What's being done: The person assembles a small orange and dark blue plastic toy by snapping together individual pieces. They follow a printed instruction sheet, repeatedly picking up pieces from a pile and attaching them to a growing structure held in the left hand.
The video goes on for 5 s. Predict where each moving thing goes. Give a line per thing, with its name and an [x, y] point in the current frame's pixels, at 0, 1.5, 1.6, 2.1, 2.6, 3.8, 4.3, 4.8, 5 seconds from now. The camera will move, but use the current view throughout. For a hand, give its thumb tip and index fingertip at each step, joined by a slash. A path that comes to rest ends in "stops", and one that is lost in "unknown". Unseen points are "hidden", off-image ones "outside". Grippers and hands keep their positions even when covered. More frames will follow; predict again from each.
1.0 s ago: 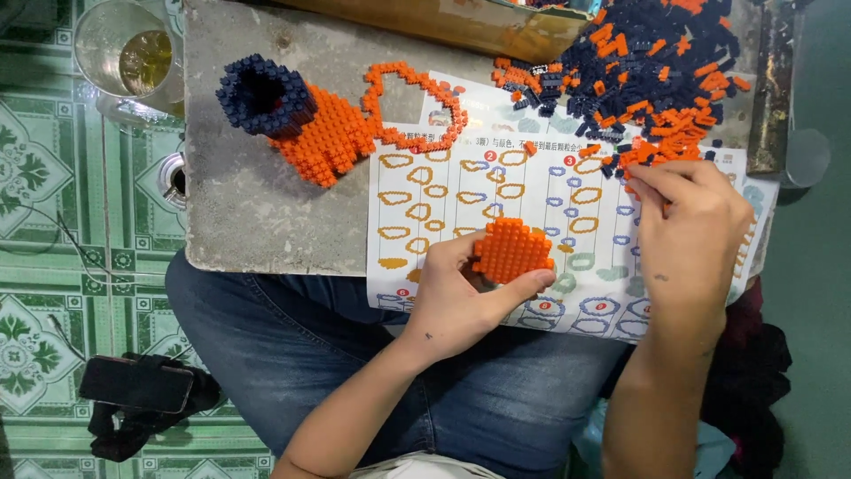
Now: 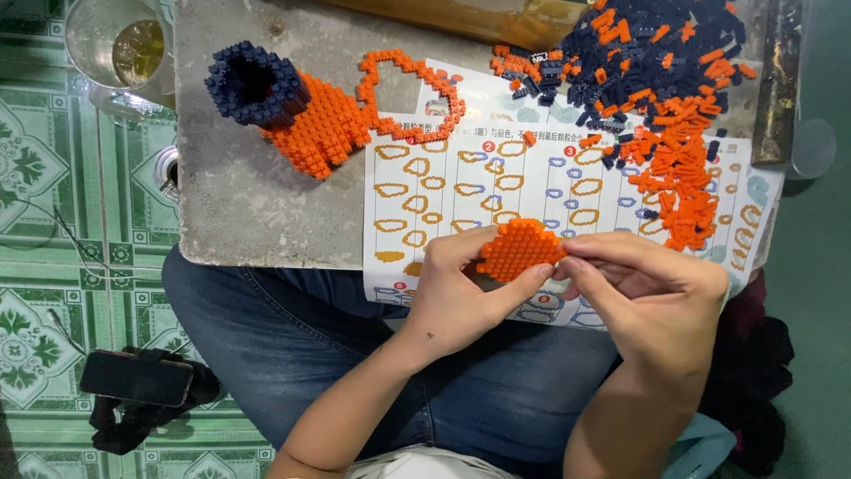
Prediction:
flat orange brick plate: [520, 249] [517, 247] [516, 249] [488, 235] [488, 227] [495, 227] stops
left hand: [539, 274]/[536, 255] [536, 270]/[538, 247] [537, 274]/[534, 252] [506, 278]/[453, 204] [501, 290]/[492, 231] [508, 283]/[497, 230] [522, 289]/[508, 229] [556, 320]/[561, 308] [558, 327]/[563, 315]
right hand: [572, 273]/[575, 247] [560, 263]/[566, 241] [562, 264]/[566, 242] [521, 225]/[515, 210] [524, 246]/[511, 215] [533, 255]/[513, 221] [535, 258]/[524, 235] [530, 252]/[529, 233] [530, 250]/[532, 232]

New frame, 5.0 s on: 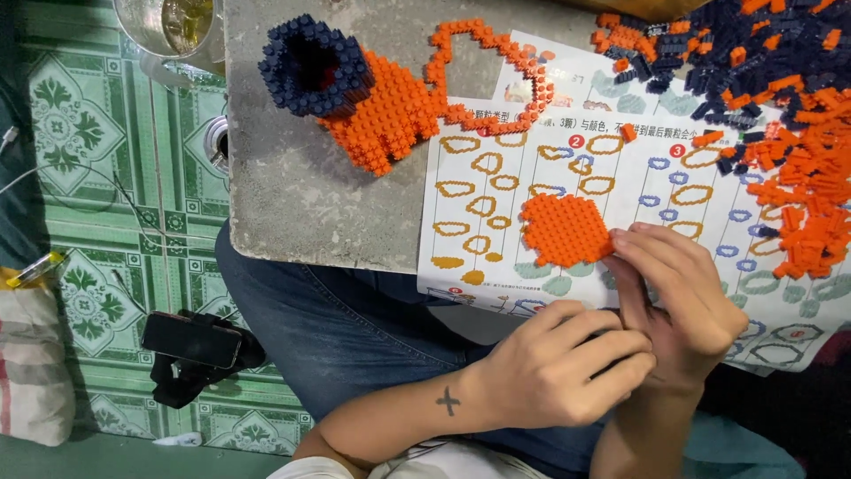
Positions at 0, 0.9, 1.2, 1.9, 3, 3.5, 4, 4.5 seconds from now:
left hand: [635, 363]/[646, 353] [638, 400]/[646, 402] [636, 400]/[646, 402] [629, 393]/[634, 387] [588, 194]/[624, 179] [644, 43]/[645, 60] [624, 46]/[632, 42] [611, 54]/[625, 48]
right hand: [607, 259]/[617, 242] [580, 276]/[590, 271] [575, 278]/[582, 275] [603, 271]/[603, 255] [763, 194]/[777, 196] [724, 113]/[720, 97] [739, 55]/[734, 40] [768, 268]/[786, 246]

